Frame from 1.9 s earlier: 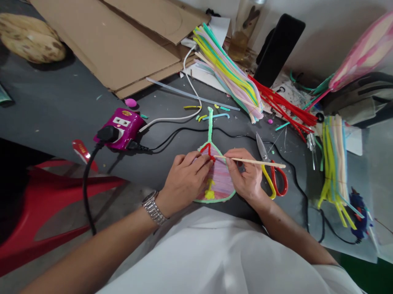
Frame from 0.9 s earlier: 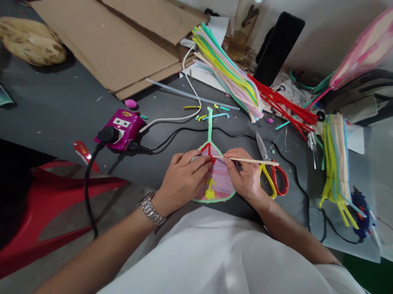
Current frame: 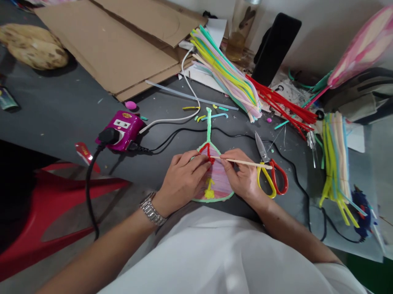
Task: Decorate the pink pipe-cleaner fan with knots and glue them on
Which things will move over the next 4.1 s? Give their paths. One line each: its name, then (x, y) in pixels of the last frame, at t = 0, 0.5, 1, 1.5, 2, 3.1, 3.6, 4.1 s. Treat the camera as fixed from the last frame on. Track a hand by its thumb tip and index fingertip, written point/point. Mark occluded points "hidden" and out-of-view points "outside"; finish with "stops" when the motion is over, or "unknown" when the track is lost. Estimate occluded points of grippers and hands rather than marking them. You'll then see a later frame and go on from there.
left hand: (207, 172)/(212, 165) (193, 163)/(191, 167) (207, 161)/(207, 163) (209, 159)/(207, 163) (194, 159)/(194, 162) (205, 156)/(207, 160) (188, 151)/(184, 151) (171, 150)/(169, 156)

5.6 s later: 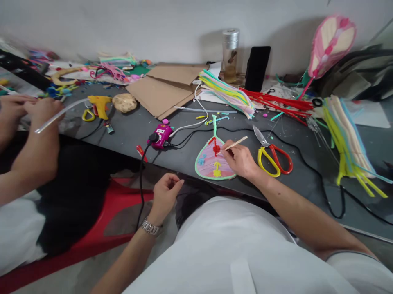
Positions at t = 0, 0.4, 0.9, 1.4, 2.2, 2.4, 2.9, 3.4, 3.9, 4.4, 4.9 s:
thin wooden stick: (235, 143) (245, 137) (251, 136) (263, 131) (243, 162) (224, 194) (211, 216) (211, 216) (216, 207) (207, 202) (206, 208)
left hand: (184, 180)/(178, 183) (176, 182)/(171, 196) (181, 185)/(187, 183) (192, 197)/(194, 198) (196, 186)/(195, 189) (195, 186)/(192, 190) (194, 203)/(188, 208) (189, 210)/(185, 216) (187, 199)/(183, 204) (181, 197)/(184, 197) (189, 206)/(185, 209)
right hand: (223, 150)/(222, 155) (228, 145)/(228, 149) (231, 142)/(232, 146) (241, 134)/(241, 138) (224, 155)/(221, 157) (204, 189)/(201, 190) (191, 208)/(195, 209) (189, 212)/(188, 218) (197, 197)/(197, 203) (186, 198)/(185, 197) (186, 211)/(185, 208)

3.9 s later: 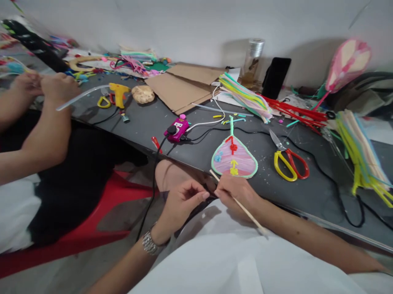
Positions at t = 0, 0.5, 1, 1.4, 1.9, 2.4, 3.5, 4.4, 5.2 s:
thin wooden stick: (238, 203) (231, 197) (229, 204) (230, 204) (239, 210) (245, 203) (238, 200) (257, 192) (327, 146)
left hand: (208, 192)/(203, 197) (201, 191)/(200, 192) (208, 201)/(200, 204) (210, 209)/(203, 209) (217, 216)/(209, 216) (205, 185)/(198, 192) (211, 191)/(208, 194) (202, 189)/(197, 194) unknown
right hand: (218, 191)/(218, 198) (204, 192)/(203, 191) (204, 205)/(201, 203) (204, 208)/(204, 210) (210, 212)/(211, 217) (222, 191)/(222, 198) (210, 194)/(213, 196) (234, 183)/(231, 190) (309, 132)/(300, 130)

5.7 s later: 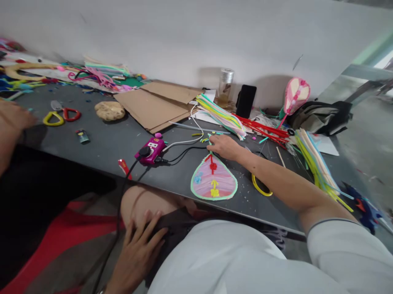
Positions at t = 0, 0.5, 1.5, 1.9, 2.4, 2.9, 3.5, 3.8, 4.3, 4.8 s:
pink pipe-cleaner fan with green rim and handle: (214, 176) (211, 172) (196, 135) (197, 141) (190, 141) (195, 148) (196, 148) (198, 148) (197, 149) (202, 150)
left hand: (160, 238)/(167, 227) (174, 225)/(172, 236) (219, 173)/(219, 176) (221, 180)/(216, 184) (210, 179)/(203, 183) (210, 182)/(203, 188) (208, 182)/(202, 190) (209, 184)/(202, 190) (211, 185)/(203, 189) (212, 187)/(202, 193)
right hand: (212, 148)/(211, 149) (234, 144)/(231, 146) (225, 180)/(222, 179) (208, 177)/(214, 181) (328, 160)/(329, 166) (289, 166)/(282, 167) (206, 182)/(209, 184) (213, 176)/(217, 186) (209, 186)/(209, 190) (209, 188)/(211, 192)

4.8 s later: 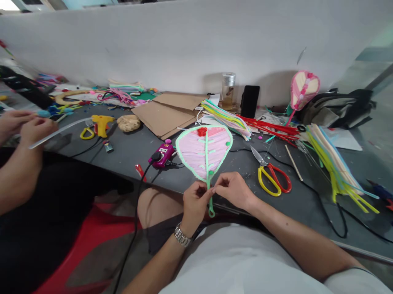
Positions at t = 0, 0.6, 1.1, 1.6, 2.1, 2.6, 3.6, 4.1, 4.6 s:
pink pipe-cleaner fan with green rim and handle: (205, 152) (200, 149) (204, 151) (197, 150) (199, 149) (201, 153) (204, 157) (164, 148) (158, 150)
left hand: (217, 187)/(208, 194) (214, 186)/(209, 190) (218, 187)/(208, 193) (212, 184)/(207, 187) (212, 184)/(209, 186) (210, 187)/(213, 188) (218, 193)/(219, 198) (185, 183)/(187, 183) (182, 187)/(183, 186)
right hand: (215, 189)/(217, 192) (223, 183)/(223, 187) (217, 188)/(217, 194) (226, 201)/(227, 209) (231, 214)/(235, 220) (241, 194)/(239, 203) (214, 186)/(217, 191) (282, 166)/(280, 177) (207, 202)/(209, 179)

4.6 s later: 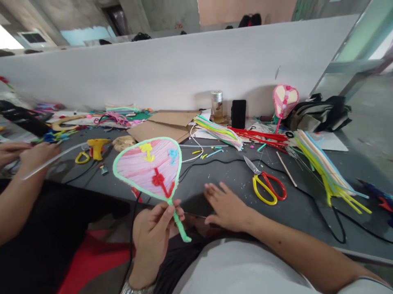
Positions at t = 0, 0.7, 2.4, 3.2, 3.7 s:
pink pipe-cleaner fan with green rim and handle: (152, 169) (216, 177) stops
left hand: (176, 205)/(178, 204) (219, 203)/(218, 214) (195, 211)/(191, 212) unknown
right hand: (205, 218)/(205, 193) (253, 180)/(246, 180) (247, 185)/(248, 189) (237, 188)/(247, 192) (248, 185)/(249, 189)

